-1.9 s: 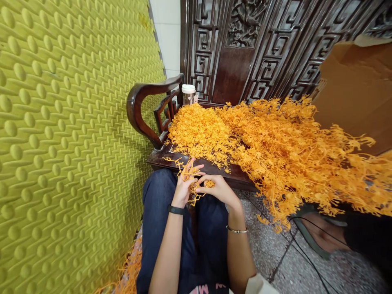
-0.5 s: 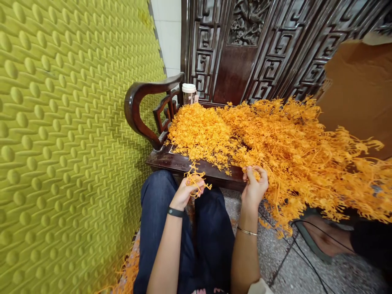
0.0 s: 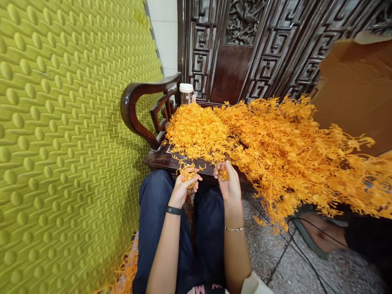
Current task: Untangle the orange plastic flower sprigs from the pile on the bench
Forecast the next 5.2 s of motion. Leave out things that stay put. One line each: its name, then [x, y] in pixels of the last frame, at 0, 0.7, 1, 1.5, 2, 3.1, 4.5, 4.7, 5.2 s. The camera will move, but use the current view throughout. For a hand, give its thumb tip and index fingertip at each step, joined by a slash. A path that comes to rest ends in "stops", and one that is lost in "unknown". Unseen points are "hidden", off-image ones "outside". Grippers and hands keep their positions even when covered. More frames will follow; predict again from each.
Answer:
orange plastic sprig with few flowers: [189, 173] [189, 171] [190, 172] [186, 169] [185, 175] [177, 167] [191, 170] [189, 168] [188, 168]
handful of orange plastic florets: [224, 174] [207, 178] [209, 176] [204, 179] [201, 184] [205, 185] [218, 178] [219, 177] [220, 176]
left hand: [198, 176]/[198, 171] [193, 172]/[200, 167] [195, 171]/[201, 169] [193, 173]/[194, 167] [190, 175]/[192, 175] [188, 177]/[187, 163] [192, 174]/[199, 167] [193, 173]/[197, 167] [191, 171]/[194, 168]
right hand: [226, 163]/[223, 170] [196, 178]/[195, 173] [201, 174]/[202, 175] [195, 177]/[193, 181] [192, 184]/[194, 193] [199, 186]/[198, 185] [206, 174]/[204, 172] [209, 171]/[206, 172] [224, 164]/[219, 166]

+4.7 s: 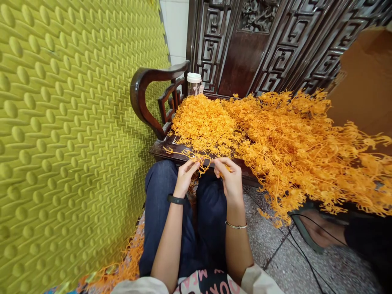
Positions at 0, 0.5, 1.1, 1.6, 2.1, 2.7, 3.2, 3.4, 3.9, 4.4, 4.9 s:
orange plastic sprig with few flowers: [196, 158] [194, 159] [190, 157] [197, 159] [201, 164] [207, 167] [197, 181] [192, 186] hidden hidden hidden
long orange plastic flower sprig: hidden hidden hidden hidden hidden hidden hidden hidden hidden [293, 144] [350, 59]
left hand: [200, 164]/[203, 159] [197, 162]/[200, 159] [195, 162]/[197, 157] [203, 167]/[201, 157] [206, 169]/[206, 162] [194, 161]/[201, 160] [184, 159]/[188, 158] [185, 160]/[189, 158] [210, 168]/[212, 166] [212, 168]/[214, 168] [233, 173]/[230, 159]
right hand: [217, 162]/[213, 163] [231, 157]/[226, 158] [251, 106]/[239, 105] [222, 161]/[219, 149] [209, 165]/[208, 164] [219, 161]/[218, 164] [206, 174]/[204, 176] [208, 171]/[205, 172] [252, 164]/[248, 163] [286, 137]/[283, 134] [327, 88]/[345, 64]

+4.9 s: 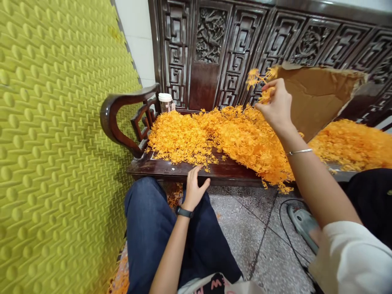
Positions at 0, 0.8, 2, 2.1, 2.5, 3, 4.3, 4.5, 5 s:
long orange plastic flower sprig: [262, 88] [299, 49] [199, 72] [194, 95] [151, 164] [159, 179] [171, 219] [170, 218] [184, 204]
left hand: [208, 178]/[204, 166] [251, 169]/[248, 161] [199, 172]/[187, 146] [177, 175]/[172, 148] [144, 181]/[130, 162] [127, 185]/[130, 178] [183, 212]/[181, 191] [181, 202]/[176, 176] [189, 183]/[191, 191]
right hand: [256, 106]/[261, 91] [323, 27]/[325, 15] [204, 63]/[212, 41] [202, 91]/[207, 69] [192, 167]/[190, 158] [210, 175]/[207, 170] [184, 188]/[188, 178] [180, 189]/[180, 180] [191, 171]/[190, 173]

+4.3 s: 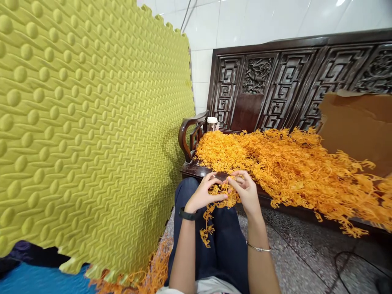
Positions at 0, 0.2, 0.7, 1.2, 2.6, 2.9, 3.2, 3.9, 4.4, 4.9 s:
long orange plastic flower sprig: [217, 200] [217, 199] [225, 198] [225, 188] [216, 186] [218, 190] [227, 192] [229, 199] [217, 189] [217, 188]
left hand: [227, 198]/[225, 184] [226, 189]/[223, 172] [231, 182]/[232, 190] [231, 178]/[233, 186] [214, 171]/[216, 172] [221, 174]/[222, 178] [233, 176]/[234, 175] [237, 188]/[240, 181] [216, 172]/[218, 169] [218, 173]/[218, 169]
right hand: [230, 179]/[233, 175] [226, 180]/[226, 175] [233, 174]/[232, 175] [235, 166]/[234, 167] [219, 172]/[217, 166] [223, 176]/[220, 175] [235, 174]/[233, 171] [262, 174]/[263, 174] [248, 164]/[249, 158] [234, 172]/[229, 171]

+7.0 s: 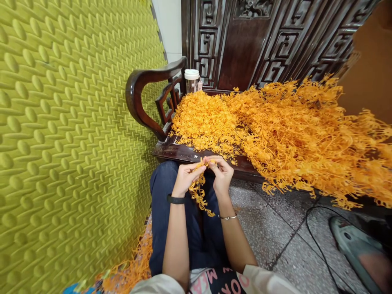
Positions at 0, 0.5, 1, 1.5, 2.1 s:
left hand: [205, 168]/[208, 163] [203, 169]/[205, 174] [205, 167]/[208, 158] [207, 164]/[206, 161] [201, 165]/[205, 153]
right hand: [210, 162]/[208, 162] [208, 162]/[207, 163] [240, 155]/[237, 155] [228, 158]/[228, 159] [208, 165]/[202, 162]

